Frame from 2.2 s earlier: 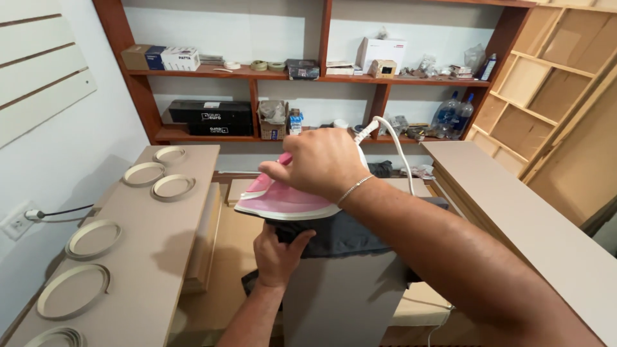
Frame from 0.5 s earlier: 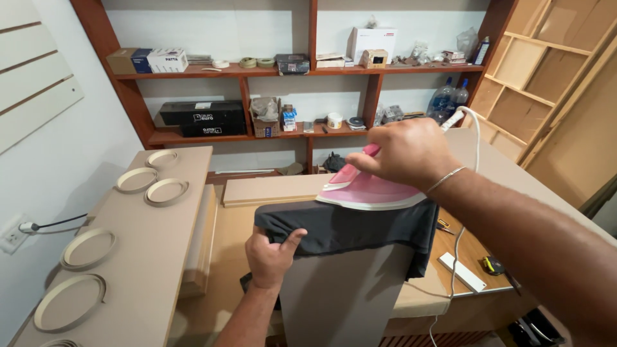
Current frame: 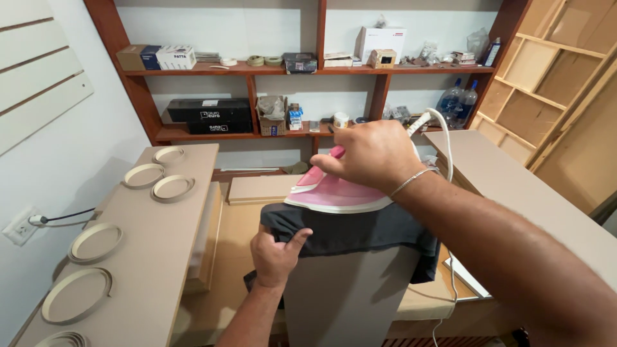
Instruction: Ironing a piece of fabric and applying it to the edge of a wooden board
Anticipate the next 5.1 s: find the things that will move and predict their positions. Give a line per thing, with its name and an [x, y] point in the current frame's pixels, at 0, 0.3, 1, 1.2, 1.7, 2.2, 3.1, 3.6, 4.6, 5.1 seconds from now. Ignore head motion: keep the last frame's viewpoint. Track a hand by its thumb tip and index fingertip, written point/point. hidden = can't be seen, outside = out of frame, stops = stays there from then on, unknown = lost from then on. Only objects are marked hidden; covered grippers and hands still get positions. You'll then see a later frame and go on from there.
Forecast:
pink and white clothes iron: [345, 188] [319, 189] [307, 190] [334, 189] [393, 186] [415, 184] [426, 180] [434, 180] [434, 185] [438, 180]
grey-beige wooden board: [345, 292] [343, 293] [342, 296] [343, 295] [348, 294] [345, 292] [354, 294] [379, 273] stops
left hand: [310, 233]/[282, 222] [310, 233]/[278, 213] [309, 234]/[276, 212] [309, 233]/[280, 223] [308, 233]/[280, 222] [308, 237]/[281, 223] [294, 246]/[262, 230] [390, 288]/[382, 284] [486, 239]/[464, 229] [481, 238]/[456, 231]
right hand: [315, 160]/[351, 157] [283, 162]/[320, 159] [272, 162]/[310, 161] [298, 161]/[335, 162] [366, 156]/[400, 157] [391, 155]/[427, 155] [401, 153]/[434, 151] [406, 153]/[436, 148] [406, 155]/[434, 152] [409, 155]/[441, 152]

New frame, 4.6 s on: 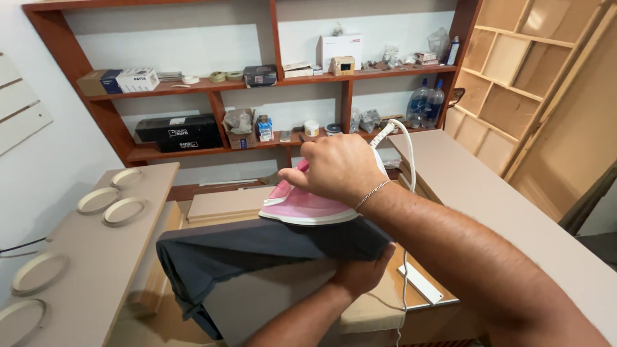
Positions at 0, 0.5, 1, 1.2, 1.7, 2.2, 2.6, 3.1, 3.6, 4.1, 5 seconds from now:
pink and white clothes iron: [316, 200] [321, 196] [312, 196] [320, 196] [310, 195] [315, 194] [314, 194] [315, 192] [313, 193] [264, 204] [199, 215]
dark grey cloth: [275, 246] [279, 243] [277, 242] [279, 244] [274, 240] [279, 241] [279, 244] [254, 243] [275, 239] [268, 243] [261, 249]
grey-beige wooden board: [270, 297] [270, 297] [270, 297] [270, 297] [270, 297] [270, 297] [270, 297] [270, 297] [264, 296] [254, 300] [249, 305]
left hand: [394, 249]/[383, 238] [393, 248]/[381, 240] [396, 251]/[390, 235] [395, 248]/[390, 233] [390, 249]/[388, 237] [392, 254]/[391, 243] [388, 273]/[380, 269] [238, 285]/[199, 270] [215, 257]/[206, 247] [212, 259]/[201, 247] [211, 261]/[204, 255]
right hand: [283, 173]/[318, 167] [288, 172]/[325, 167] [284, 171]/[316, 166] [294, 174]/[324, 164] [278, 169]/[316, 164] [285, 168]/[320, 162] [286, 170]/[321, 163] [286, 167]/[319, 161] [284, 168]/[315, 162] [234, 177]/[268, 171] [158, 191]/[201, 183]

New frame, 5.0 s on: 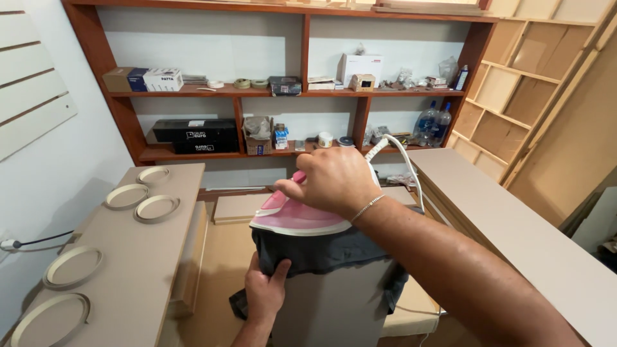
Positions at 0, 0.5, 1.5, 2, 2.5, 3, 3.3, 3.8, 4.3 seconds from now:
pink and white clothes iron: [308, 210] [305, 213] [421, 219] [411, 256] [420, 250] stops
dark grey cloth: [330, 251] [325, 251] [331, 245] [327, 249] [335, 245] [335, 245] [337, 243] [341, 260] [337, 190]
grey-beige wooden board: [330, 304] [332, 309] [362, 273] [363, 270] [359, 256] [349, 231] stops
left hand: [288, 260]/[274, 255] [286, 261]/[272, 249] [280, 285]/[246, 271] [269, 283]/[237, 272] [269, 279]/[240, 270] [239, 296]/[236, 274] [265, 270]/[246, 263] [207, 290]/[219, 292] [206, 216]/[213, 197]
right hand: [277, 186]/[311, 181] [268, 185]/[309, 184] [414, 219]/[417, 221] [406, 268]/[409, 267] [397, 279]/[419, 250] [426, 274]/[436, 250] [418, 263]/[417, 268] [468, 236]/[466, 228] [467, 154]/[460, 159]

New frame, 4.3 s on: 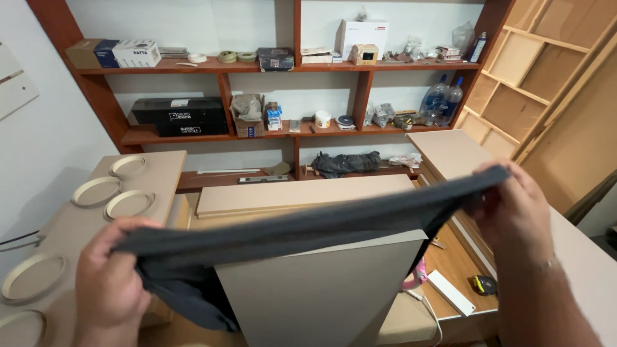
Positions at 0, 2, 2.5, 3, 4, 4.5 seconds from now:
dark grey cloth: [308, 229] [202, 303] stops
small white block: [450, 292] [496, 235] [348, 241] [325, 241] [219, 263] [217, 258]
grey-beige wooden board: [320, 291] [320, 291] [294, 289] [281, 287] [254, 309] [274, 312]
left hand: [144, 252]/[153, 228] [202, 299]/[214, 298] [259, 285]/[256, 270] [269, 276]/[264, 269] [251, 290]/[238, 296] [265, 282]/[252, 290]
right hand: [487, 170]/[478, 175] [498, 220]/[482, 211] [350, 269]/[337, 220] [316, 277]/[312, 223] [208, 301]/[220, 247] [200, 298]/[224, 244]

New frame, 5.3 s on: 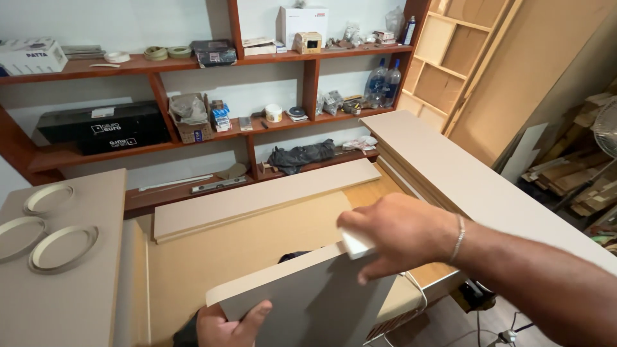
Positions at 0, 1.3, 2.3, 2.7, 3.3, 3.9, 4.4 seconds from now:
small white block: [358, 242] [302, 257] [227, 297] [297, 266] [377, 230] [391, 223] [388, 223]
grey-beige wooden board: [313, 304] [320, 304] [323, 330] [319, 322] [312, 309] [307, 300] [314, 299]
left hand: [266, 301]/[252, 293] [267, 300]/[263, 296] [258, 304]/[246, 316] [270, 303]/[264, 295] [267, 304]/[254, 300] [260, 299]/[245, 295] [268, 296]/[258, 294]
right hand: [362, 283]/[347, 231] [317, 276]/[301, 253] [230, 334]/[234, 275] [297, 307]/[297, 249] [380, 271]/[365, 218] [400, 272]/[376, 213] [394, 268]/[372, 212]

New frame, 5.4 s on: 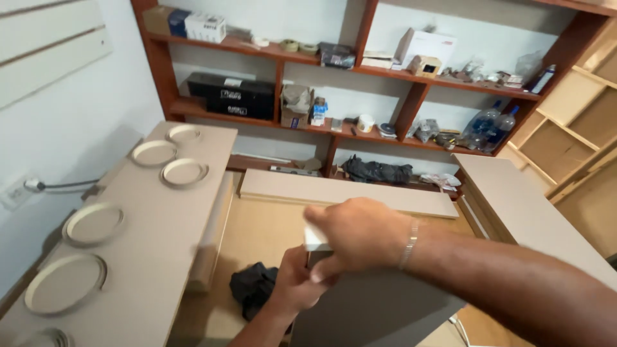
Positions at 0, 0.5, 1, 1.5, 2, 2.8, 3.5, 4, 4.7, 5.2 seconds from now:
small white block: [316, 236] [314, 237] [343, 242] [348, 249] [455, 248] [393, 239] [321, 246] [434, 245] [558, 235] [519, 310]
grey-beige wooden board: [371, 307] [377, 309] [375, 312] [378, 316] [374, 294] [373, 294] [366, 313] [370, 294] [407, 304] [407, 304]
left hand: [336, 274]/[322, 276] [331, 273]/[311, 281] [345, 268]/[326, 279] [343, 275]/[333, 276] [325, 277]/[316, 268] [341, 268]/[337, 259] [334, 275]/[316, 286] [325, 274]/[316, 267] [304, 272]/[269, 246] [460, 291]/[449, 212]
right hand: [315, 282]/[323, 228] [312, 282]/[322, 228] [337, 288]/[350, 235] [344, 294]/[354, 239] [447, 288]/[447, 238] [393, 286]/[389, 231] [320, 293]/[330, 233] [430, 290]/[435, 234] [543, 268]/[530, 210] [515, 321]/[496, 294]

